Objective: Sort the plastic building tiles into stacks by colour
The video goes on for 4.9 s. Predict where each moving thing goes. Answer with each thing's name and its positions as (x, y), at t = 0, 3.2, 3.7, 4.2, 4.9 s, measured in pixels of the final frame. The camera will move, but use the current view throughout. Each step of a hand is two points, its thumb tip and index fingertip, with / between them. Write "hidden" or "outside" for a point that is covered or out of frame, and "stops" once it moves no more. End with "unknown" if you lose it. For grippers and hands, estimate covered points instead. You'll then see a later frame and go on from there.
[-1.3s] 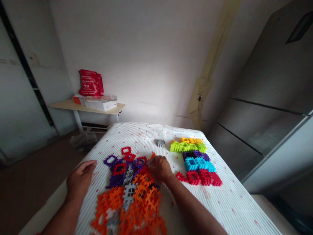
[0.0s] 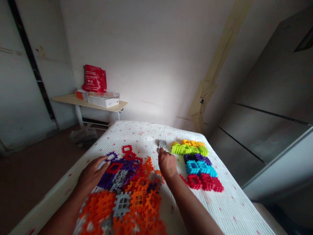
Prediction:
grey window tile: (122, 204) (161, 152) stops

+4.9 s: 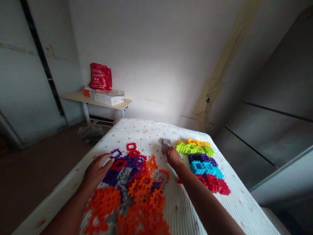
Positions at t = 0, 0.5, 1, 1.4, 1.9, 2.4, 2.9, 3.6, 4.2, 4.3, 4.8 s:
grey square tile: (125, 174) (125, 174) (125, 174) (125, 174) (125, 174) (122, 175) (161, 154) (166, 149) stops
left hand: (113, 159)/(112, 156) (123, 174)/(125, 170) (121, 171)/(129, 164) (118, 167)/(119, 157) (114, 164)/(119, 157) (112, 165)/(117, 157) (114, 165)/(118, 158) (113, 165)/(118, 158) (114, 165)/(118, 158) (114, 165)/(118, 158) (113, 162)/(116, 156)
right hand: (168, 153)/(163, 152) (164, 167)/(160, 167) (158, 176)/(154, 178) (122, 191)/(121, 175) (130, 193)/(135, 190) (122, 181)/(127, 171) (163, 157)/(159, 150) (170, 153)/(167, 151) (170, 152)/(167, 152) (170, 152)/(167, 152) (150, 164)/(145, 161)

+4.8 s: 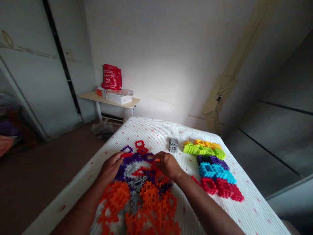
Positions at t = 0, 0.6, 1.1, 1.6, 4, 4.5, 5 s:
grey square tile: (131, 170) (129, 172) (152, 162) (173, 158) (173, 147) stops
left hand: (122, 158)/(126, 153) (123, 158)/(127, 154) (123, 158)/(126, 154) (123, 158)/(127, 154) (124, 158)/(127, 154) (120, 157)/(124, 154) (127, 175)/(131, 169)
right hand: (157, 162)/(153, 159) (128, 174)/(133, 167) (152, 166)/(154, 161) (180, 161)/(177, 155) (171, 157)/(175, 153) (172, 227)/(177, 234) (175, 223)/(177, 229)

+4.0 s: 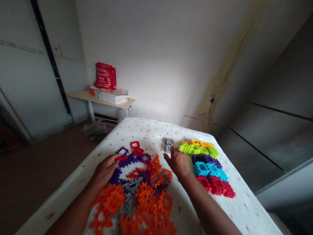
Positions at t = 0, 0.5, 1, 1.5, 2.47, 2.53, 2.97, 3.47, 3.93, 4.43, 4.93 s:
grey window tile: (164, 176) (164, 176) (164, 176) (164, 176) (165, 176) (165, 176) (164, 175) (165, 165) (168, 146) stops
left hand: (119, 160)/(122, 155) (115, 159)/(119, 156) (121, 177)/(126, 171) (126, 188)/(133, 184) (165, 178)/(169, 177) (165, 178)/(168, 178) (161, 176)/(166, 175) (163, 163)/(166, 161) (170, 142)/(170, 141) (169, 141)/(168, 139) (167, 148)/(167, 144)
right hand: (167, 157)/(170, 153) (168, 227)/(172, 234) (171, 223)/(173, 229) (170, 220)/(174, 228) (179, 200)/(176, 208) (178, 199)/(175, 207) (177, 199)/(175, 207) (177, 198)/(175, 208) (176, 197)/(175, 207) (175, 199)/(174, 206) (180, 170)/(177, 159)

